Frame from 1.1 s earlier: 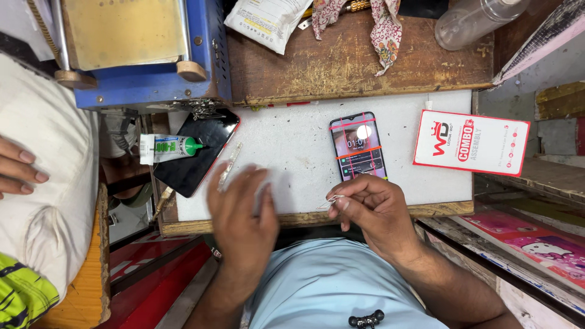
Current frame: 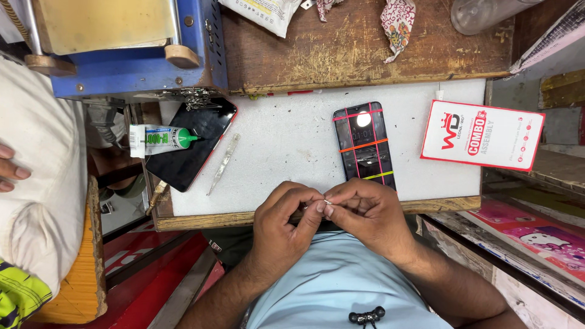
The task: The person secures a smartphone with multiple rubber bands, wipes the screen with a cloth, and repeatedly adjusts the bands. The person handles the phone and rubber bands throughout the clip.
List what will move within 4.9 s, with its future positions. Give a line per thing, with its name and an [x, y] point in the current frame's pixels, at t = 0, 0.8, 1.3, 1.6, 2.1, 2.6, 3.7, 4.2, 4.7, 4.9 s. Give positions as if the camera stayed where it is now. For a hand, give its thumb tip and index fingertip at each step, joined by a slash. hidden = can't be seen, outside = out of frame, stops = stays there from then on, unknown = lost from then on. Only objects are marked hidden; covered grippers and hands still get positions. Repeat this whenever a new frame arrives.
smartphone wrapped in colored rubber bands: [365, 150] [365, 150] [375, 151] [368, 184] [361, 178] [360, 179] [328, 185] [318, 188] [322, 189] [329, 191]
small silver SIM tray: [326, 202] [284, 190] [285, 187] [313, 180] [307, 175] [321, 185] hidden hidden hidden hidden
left hand: [323, 203]/[320, 198] [286, 193]/[290, 188] [293, 190]/[296, 181] [317, 184]/[320, 177] [319, 176]/[315, 167] [312, 189]/[315, 138] [297, 170]/[292, 141] [318, 190]/[293, 133] [339, 210]/[294, 135] [324, 201]/[299, 143]
right hand: [332, 210]/[332, 205] [343, 178]/[365, 115] [363, 180]/[392, 113] [367, 215]/[396, 129] [351, 203]/[376, 154] [353, 214]/[383, 141] [356, 188]/[363, 139] [350, 194]/[351, 146] [354, 194]/[345, 153] [365, 185]/[347, 159]

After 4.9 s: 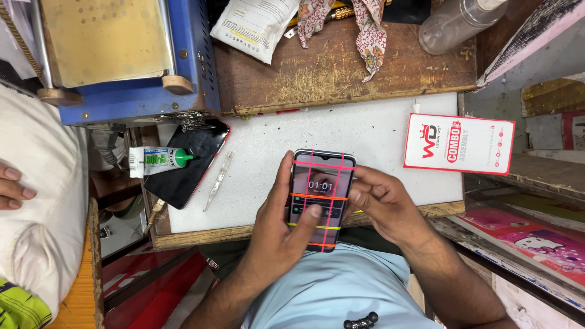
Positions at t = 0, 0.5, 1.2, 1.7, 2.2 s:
smartphone wrapped in colored rubber bands: [319, 199] [311, 183] [315, 188] [323, 188] [301, 165]
left hand: [315, 210]/[288, 156] [284, 188]/[282, 157] [286, 191]/[289, 157] [292, 203]/[295, 168] [284, 180]/[279, 152]
right hand: [354, 192]/[336, 169] [355, 180]/[328, 169] [355, 180]/[328, 188] [354, 173]/[325, 170] [406, 160]/[407, 132]

